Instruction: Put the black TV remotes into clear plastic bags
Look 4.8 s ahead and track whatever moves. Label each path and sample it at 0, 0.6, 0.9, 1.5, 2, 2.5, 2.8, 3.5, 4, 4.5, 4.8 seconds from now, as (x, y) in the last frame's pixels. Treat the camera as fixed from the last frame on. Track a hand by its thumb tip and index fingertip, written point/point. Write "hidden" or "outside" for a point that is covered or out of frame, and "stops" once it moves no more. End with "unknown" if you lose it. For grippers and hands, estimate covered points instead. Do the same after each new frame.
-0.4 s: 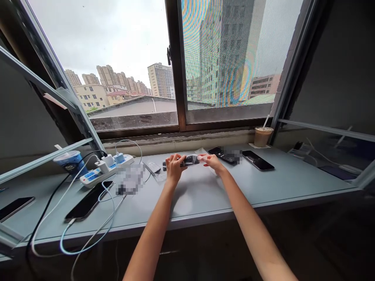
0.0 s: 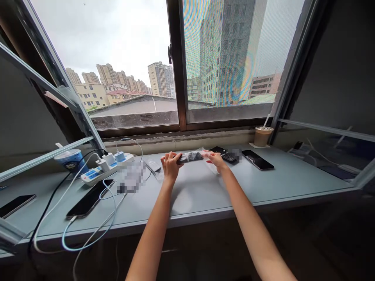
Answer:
black TV remote: (186, 158) (189, 157) (189, 156) (190, 155) (222, 150) (227, 152) (222, 156) (224, 157) stops
clear plastic bag: (189, 157) (190, 155) (190, 155) (188, 155) (187, 148) (189, 163) (192, 164) (194, 166) stops
left hand: (181, 163)/(183, 155) (178, 160)/(179, 155) (176, 160)/(176, 154) (176, 159)/(175, 157) (175, 155)/(177, 162) (184, 163)/(186, 161) (183, 164)/(186, 163) (184, 168)/(187, 163) (184, 169)/(188, 169) stops
right hand: (202, 154)/(201, 156) (207, 151)/(207, 154) (207, 151)/(207, 153) (207, 148)/(206, 151) (235, 147)/(235, 146) (225, 151)/(227, 148) (218, 160)/(220, 155) (220, 159)/(219, 157) (218, 157)/(218, 155) (218, 157)/(222, 154) (218, 157)/(222, 154)

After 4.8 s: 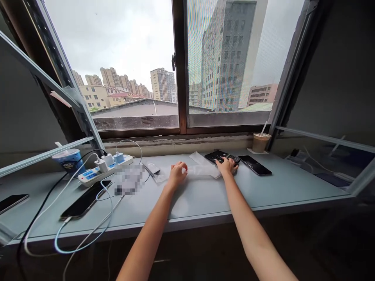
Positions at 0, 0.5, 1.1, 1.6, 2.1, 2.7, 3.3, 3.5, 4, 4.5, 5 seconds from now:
black TV remote: (224, 160) (227, 168) stops
black TV remote: (149, 171) (149, 171) (149, 171) (149, 171) (154, 172) (156, 173) stops
clear plastic bag: (195, 171) (191, 168) (186, 169) (204, 152) (200, 161) (202, 160) (190, 163) (188, 162) (186, 161) (181, 164) (185, 162)
clear plastic bag: (156, 173) (156, 173) (156, 173) (156, 173) (156, 175) (160, 176) stops
left hand: (184, 172)/(187, 171) (185, 170)/(187, 170) (175, 168)/(180, 166) (173, 167)/(169, 159) (173, 171)/(172, 170) (183, 171)/(185, 171) (184, 160)/(187, 167) (188, 160)/(186, 164) (179, 157)/(178, 161) (164, 158)/(167, 159) (167, 157)/(170, 160)
right hand: (217, 161)/(221, 158) (194, 166)/(195, 169) (192, 164)/(196, 173) (210, 152)/(208, 153) (210, 162)/(208, 161) (209, 157)/(206, 156) (191, 162)/(192, 161) (190, 166)/(191, 168) (196, 158)/(197, 161) (195, 166)/(193, 162) (197, 158)/(196, 160)

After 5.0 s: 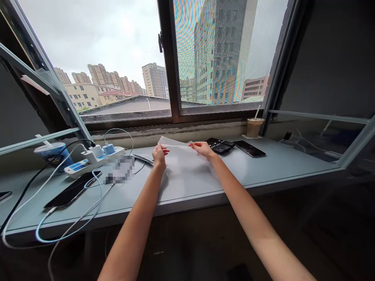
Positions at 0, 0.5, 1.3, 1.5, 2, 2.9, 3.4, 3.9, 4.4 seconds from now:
black TV remote: (145, 160) (144, 161) (152, 159) (151, 159) (151, 160) (164, 158) (167, 156) (176, 155) (169, 159)
clear plastic bag: (178, 148) (198, 150) (196, 148) (193, 148) (187, 150) hidden hidden (194, 159) (194, 159)
clear plastic bag: (146, 161) (146, 162) (154, 160) (153, 160) (153, 160) (172, 155) (174, 154) (183, 152) (179, 153)
left hand: (159, 144)/(162, 147) (164, 158)/(160, 156) (173, 161)/(173, 158) (174, 162)/(173, 156) (169, 159)/(170, 158) (176, 151)/(174, 142) (176, 149)/(175, 141) (185, 157)/(180, 153) (184, 157)/(177, 155)
right hand: (190, 143)/(189, 146) (208, 147)/(206, 145) (199, 154)/(198, 152) (196, 155)/(195, 154) (192, 158)/(190, 155) (180, 153)/(176, 152) (181, 148)/(178, 150) (193, 142)/(190, 142) (191, 147)/(191, 146)

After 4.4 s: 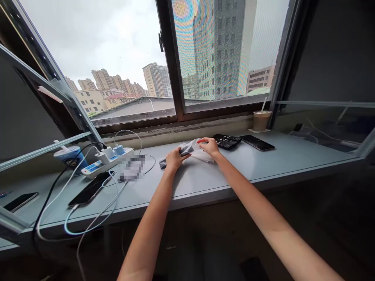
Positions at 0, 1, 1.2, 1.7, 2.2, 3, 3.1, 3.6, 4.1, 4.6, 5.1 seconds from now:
black TV remote: (177, 156) (175, 155) (177, 155) (176, 153) (177, 150) (189, 143) (190, 143) (213, 136) (214, 138) (216, 143) (216, 144)
clear plastic bag: (186, 150) (185, 149) (187, 149) (186, 149) (186, 148) (187, 143) (186, 144) (183, 141) (187, 141) (193, 148) (192, 152)
left hand: (190, 154)/(184, 152) (187, 152)/(182, 149) (188, 153)/(184, 149) (186, 154)/(184, 148) (183, 153)/(182, 148) (180, 152)/(178, 147) (180, 152)/(178, 147) (176, 147)/(178, 151) (181, 148)/(182, 153) (184, 154)/(183, 149) (182, 153)/(185, 151)
right hand: (197, 144)/(197, 143) (195, 144)/(194, 145) (193, 146)/(193, 146) (190, 147)/(196, 150) (193, 145)/(195, 146) (205, 133)/(203, 136) (206, 131)/(204, 134) (231, 130)/(230, 129) (212, 138)/(211, 135) (210, 149)/(209, 147) (214, 149)/(210, 149)

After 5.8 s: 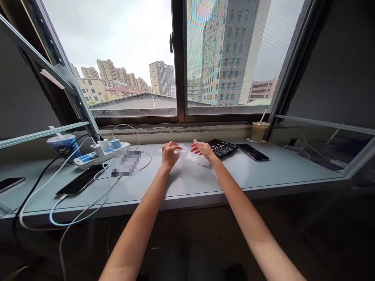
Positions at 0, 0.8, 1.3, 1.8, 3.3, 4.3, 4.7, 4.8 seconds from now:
clear plastic bag: (187, 155) (190, 143) (189, 151) (190, 155) (183, 155) (160, 145) (163, 153) (162, 153)
clear plastic bag: (200, 161) (200, 161) (197, 157) (195, 164) (186, 167) (166, 163) (166, 164) (158, 160)
left hand: (176, 153)/(183, 151) (173, 148)/(177, 145) (184, 157)/(187, 158) (184, 153)/(184, 158) (180, 150)/(178, 160) (157, 150)/(157, 148) (167, 151)/(159, 147) (173, 156)/(166, 153)
right hand: (194, 140)/(191, 147) (201, 144)/(196, 144) (196, 152)/(197, 150) (195, 158)/(196, 152) (188, 152)/(187, 154) (209, 151)/(207, 150) (203, 153)/(207, 148) (203, 153)/(206, 148)

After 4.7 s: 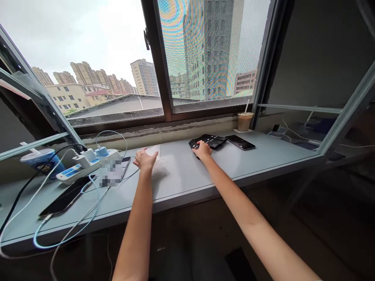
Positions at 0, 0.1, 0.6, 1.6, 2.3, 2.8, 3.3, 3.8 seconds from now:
black TV remote: (200, 146) (198, 146) (196, 147) (190, 149) (189, 148) (194, 152) (200, 170) (197, 171)
clear plastic bag: (153, 155) (152, 155) (146, 156) (177, 156) (163, 144) (186, 155) (190, 176) (192, 177)
clear plastic bag: (158, 165) (148, 163) stops
left hand: (157, 153)/(148, 150) (164, 157)/(156, 155) (149, 154)/(148, 153) (169, 164)/(180, 158) (161, 150)/(166, 148) (178, 161)/(184, 161) (180, 181)/(186, 172) (180, 174)/(184, 171)
right hand: (193, 150)/(196, 144) (193, 150)/(196, 144) (193, 150)/(195, 144) (189, 154)/(190, 145) (187, 154)/(189, 146) (193, 157)/(193, 149) (200, 162)/(203, 155) (199, 162)/(200, 156)

